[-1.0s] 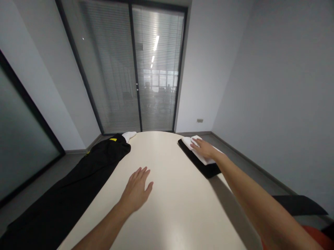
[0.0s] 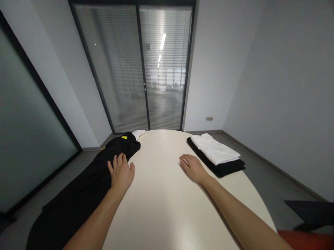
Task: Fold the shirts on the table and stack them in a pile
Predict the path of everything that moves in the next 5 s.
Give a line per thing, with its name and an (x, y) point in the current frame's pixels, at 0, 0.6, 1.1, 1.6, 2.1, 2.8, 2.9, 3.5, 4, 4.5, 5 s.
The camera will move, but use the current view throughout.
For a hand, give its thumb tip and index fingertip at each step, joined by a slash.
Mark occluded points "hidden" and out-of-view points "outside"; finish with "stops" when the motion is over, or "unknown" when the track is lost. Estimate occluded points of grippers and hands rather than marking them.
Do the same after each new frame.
black Nike T-shirt: (89, 191) (110, 197) (111, 197) (114, 195) (117, 193) (134, 191) (136, 190) (139, 183) (146, 171) (154, 164) (157, 164)
left hand: (130, 163)/(125, 156) (161, 182)/(167, 169) (146, 164)/(149, 163) (168, 186)/(165, 168) (149, 161)/(151, 172) (131, 156)/(131, 155) (140, 158)/(138, 154) (149, 167)/(151, 169) (141, 162)/(139, 151) (133, 160)/(132, 158) (149, 180)/(152, 165)
right hand: (181, 161)/(180, 159) (175, 173)/(171, 170) (176, 167)/(175, 159) (176, 167)/(170, 153) (170, 173)/(169, 157) (195, 146)/(193, 143) (191, 149)/(191, 143) (181, 163)/(181, 163) (176, 172)/(170, 166) (193, 161)/(187, 160) (178, 171)/(171, 168)

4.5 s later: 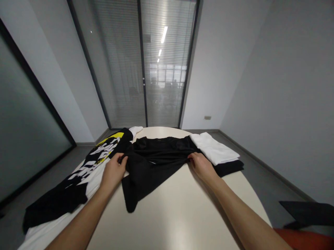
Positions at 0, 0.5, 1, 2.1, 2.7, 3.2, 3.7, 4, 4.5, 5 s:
black Nike T-shirt: (152, 163) (155, 164) (159, 165) (159, 167) (162, 160) (162, 171) (163, 178) (163, 180) (163, 181) (165, 187)
left hand: (128, 158)/(128, 156) (146, 180)/(150, 164) (131, 164)/(134, 159) (153, 189)/(154, 171) (151, 173)/(146, 161) (147, 171)/(139, 182) (133, 176)/(135, 169) (119, 172)/(117, 167) (148, 187)/(150, 171) (151, 192)/(155, 173)
right hand: (193, 161)/(187, 159) (177, 171)/(170, 168) (191, 161)/(188, 165) (176, 174)/(172, 168) (168, 172)/(172, 159) (179, 190)/(174, 165) (180, 185)/(183, 184) (186, 197)/(190, 196) (180, 191)/(175, 163) (189, 211)/(176, 170)

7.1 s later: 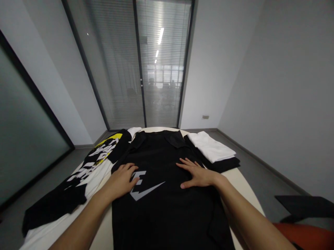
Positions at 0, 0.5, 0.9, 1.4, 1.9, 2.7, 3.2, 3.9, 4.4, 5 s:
black Nike T-shirt: (164, 186) (164, 182) (160, 180) (160, 180) (164, 188) (164, 190) (163, 190) (162, 193) stops
left hand: (137, 176)/(138, 169) (144, 174)/(143, 164) (146, 176)/(142, 164) (143, 175)/(140, 163) (150, 191)/(148, 174) (141, 175)/(138, 165) (124, 167)/(124, 164) (126, 157)/(125, 155) (125, 157)/(124, 150) (134, 156)/(130, 151)
right hand: (183, 189)/(177, 164) (176, 172)/(175, 160) (182, 186)/(186, 184) (188, 198)/(199, 203) (183, 182)/(180, 171) (161, 162)/(164, 162) (150, 184)/(148, 180) outside unknown

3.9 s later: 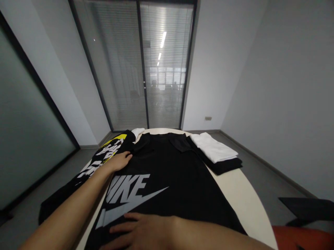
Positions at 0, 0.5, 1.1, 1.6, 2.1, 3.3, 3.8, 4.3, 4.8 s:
left hand: (131, 155)/(129, 154) (129, 155)/(129, 149) (138, 155)/(134, 150) (137, 158)/(131, 156) (130, 153)/(133, 150) (143, 156)/(141, 152) (145, 156)/(145, 155) (146, 157)/(147, 158) (147, 158)/(147, 158)

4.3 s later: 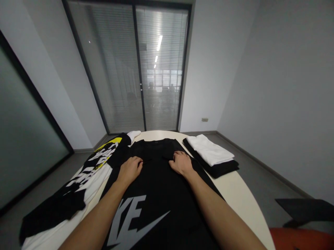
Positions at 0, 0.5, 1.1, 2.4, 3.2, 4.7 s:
black Nike T-shirt: (163, 199) (163, 198) (163, 198) (162, 195) (159, 194) (159, 191)
left hand: (141, 163)/(142, 163) (142, 163)/(142, 163) (142, 163)/(143, 162) (130, 150)/(130, 148) (134, 147)/(133, 144) (135, 146)/(136, 145)
right hand: (172, 161)/(173, 161) (171, 159)/(173, 153) (169, 158)/(173, 151) (169, 158)/(173, 151) (170, 156)/(174, 149) (168, 154)/(173, 150)

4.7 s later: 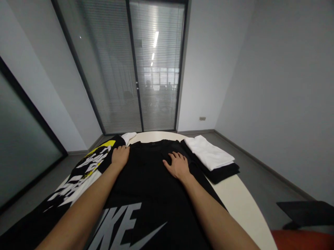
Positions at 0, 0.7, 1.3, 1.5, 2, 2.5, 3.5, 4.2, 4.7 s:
left hand: (127, 151)/(129, 150) (123, 145)/(123, 146) (123, 144)/(123, 144) (124, 145)/(126, 140) (128, 140)/(128, 139) (135, 153)/(133, 150) (142, 159)/(138, 152) (149, 171)/(144, 160) (148, 179)/(144, 169)
right hand: (164, 160)/(169, 154) (165, 160)/(170, 153) (165, 160)/(170, 153) (165, 160)/(170, 153) (165, 160)/(170, 153) (163, 161)/(169, 153) (160, 157)/(166, 150) (161, 157)/(165, 153) (159, 165)/(163, 158)

